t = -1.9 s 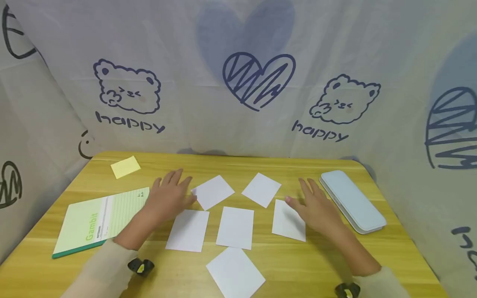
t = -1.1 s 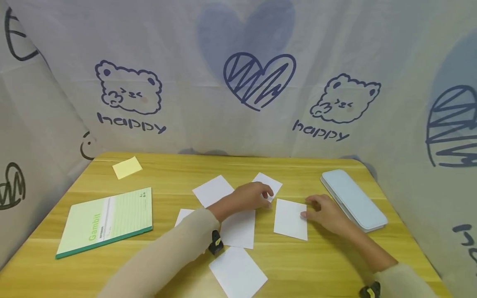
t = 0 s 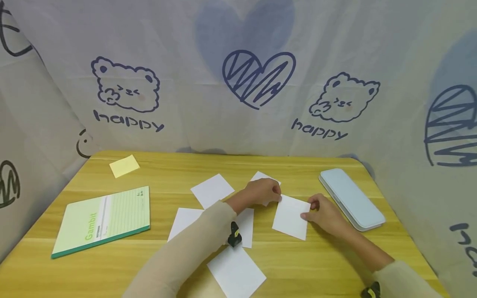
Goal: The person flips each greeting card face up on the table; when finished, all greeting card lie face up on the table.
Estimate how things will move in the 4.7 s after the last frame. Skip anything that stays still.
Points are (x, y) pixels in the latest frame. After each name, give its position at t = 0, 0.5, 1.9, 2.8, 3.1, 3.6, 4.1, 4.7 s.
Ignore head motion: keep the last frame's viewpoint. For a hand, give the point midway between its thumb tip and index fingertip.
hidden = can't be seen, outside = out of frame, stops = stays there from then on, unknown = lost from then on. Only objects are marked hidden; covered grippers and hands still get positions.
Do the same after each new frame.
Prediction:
greeting card with plum blossoms: (291, 217) (290, 211) (262, 206) (258, 228) (259, 209) (266, 184) (278, 203) (300, 208)
left hand: (276, 196) (277, 187) (238, 195) (250, 205) (246, 190) (238, 186) (252, 194) (277, 194)
right hand: (300, 206) (301, 198) (272, 198) (260, 200) (270, 194) (283, 183) (284, 180) (305, 191)

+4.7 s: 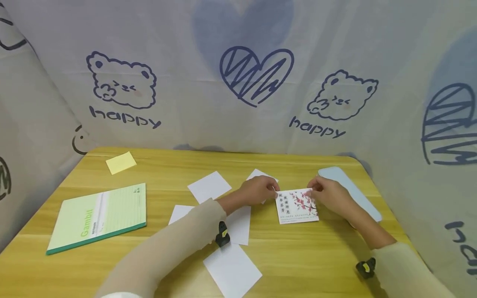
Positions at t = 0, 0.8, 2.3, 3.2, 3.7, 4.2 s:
greeting card with plum blossoms: (297, 206) (303, 198) (288, 203) stops
greeting card with pink carnations: (259, 176) (259, 176) (257, 186) stops
left hand: (275, 192) (280, 184) (255, 172) (253, 169) (252, 170) (253, 163)
right hand: (302, 189) (304, 185) (268, 180) (268, 178) (267, 176) (271, 168)

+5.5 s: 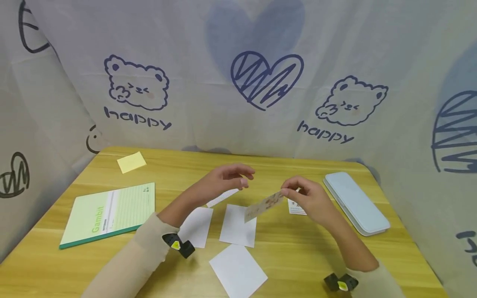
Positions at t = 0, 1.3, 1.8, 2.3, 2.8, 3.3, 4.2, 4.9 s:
greeting card with pink carnations: (265, 205) (266, 190) (264, 191) (296, 209) (311, 230) (314, 233) stops
left hand: (249, 176) (249, 174) (251, 180) (276, 198) (289, 214) (291, 217) (273, 198) (235, 204)
right hand: (279, 189) (281, 179) (282, 176) (307, 192) (319, 214) (320, 219) (316, 209) (255, 209)

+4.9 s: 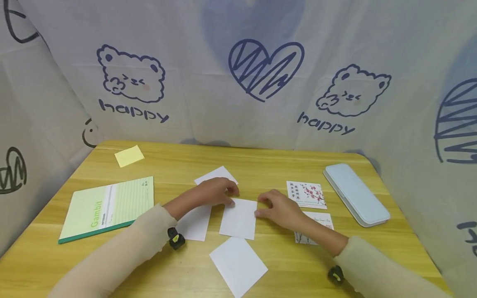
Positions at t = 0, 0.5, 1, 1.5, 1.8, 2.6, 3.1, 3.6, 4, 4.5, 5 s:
greeting card with red calligraphy: (238, 219) (238, 218) (242, 208) (254, 199) (256, 199) (265, 194) (269, 182) (267, 204) (272, 183) (275, 175) (269, 193)
left hand: (235, 198) (232, 198) (235, 184) (244, 174) (248, 173) (250, 175) (248, 173) (259, 183) (256, 168) (253, 171) (254, 178)
right hand: (254, 202) (252, 203) (259, 191) (270, 180) (272, 183) (279, 181) (285, 174) (270, 182) (286, 171) (289, 166) (277, 177)

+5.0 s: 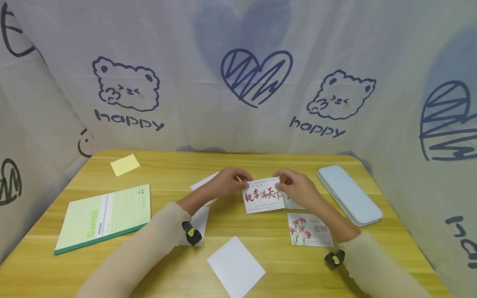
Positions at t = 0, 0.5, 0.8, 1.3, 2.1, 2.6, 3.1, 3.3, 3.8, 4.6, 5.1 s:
greeting card with pink carnations: (236, 267) (236, 267) (236, 267) (236, 267) (235, 268) (239, 265) (241, 262) (242, 262) (242, 257) (246, 210) (248, 213)
left hand: (249, 181) (250, 181) (249, 182) (247, 180) (237, 236) (236, 238) (237, 237) (238, 235) (236, 233) (235, 187) (243, 188)
right hand: (271, 180) (270, 183) (269, 184) (269, 179) (252, 250) (254, 255) (253, 253) (253, 253) (253, 243) (258, 203) (257, 200)

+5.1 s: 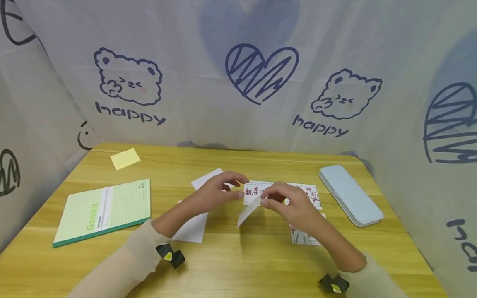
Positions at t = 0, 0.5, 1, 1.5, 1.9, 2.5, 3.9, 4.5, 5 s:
greeting card with pink carnations: (250, 211) (257, 197) (250, 215) (257, 204) (260, 216) (265, 228) stops
white greeting card: (206, 179) (206, 179) (206, 179) (206, 179) (206, 179) (206, 179) (213, 186) (214, 187) (216, 181)
left hand: (245, 186) (243, 186) (247, 195) (239, 190) (242, 199) (248, 211) (199, 182) (200, 181) (202, 168)
right hand: (260, 198) (270, 183) (257, 192) (270, 187) (272, 200) (276, 212) (219, 176) (219, 172) (224, 164)

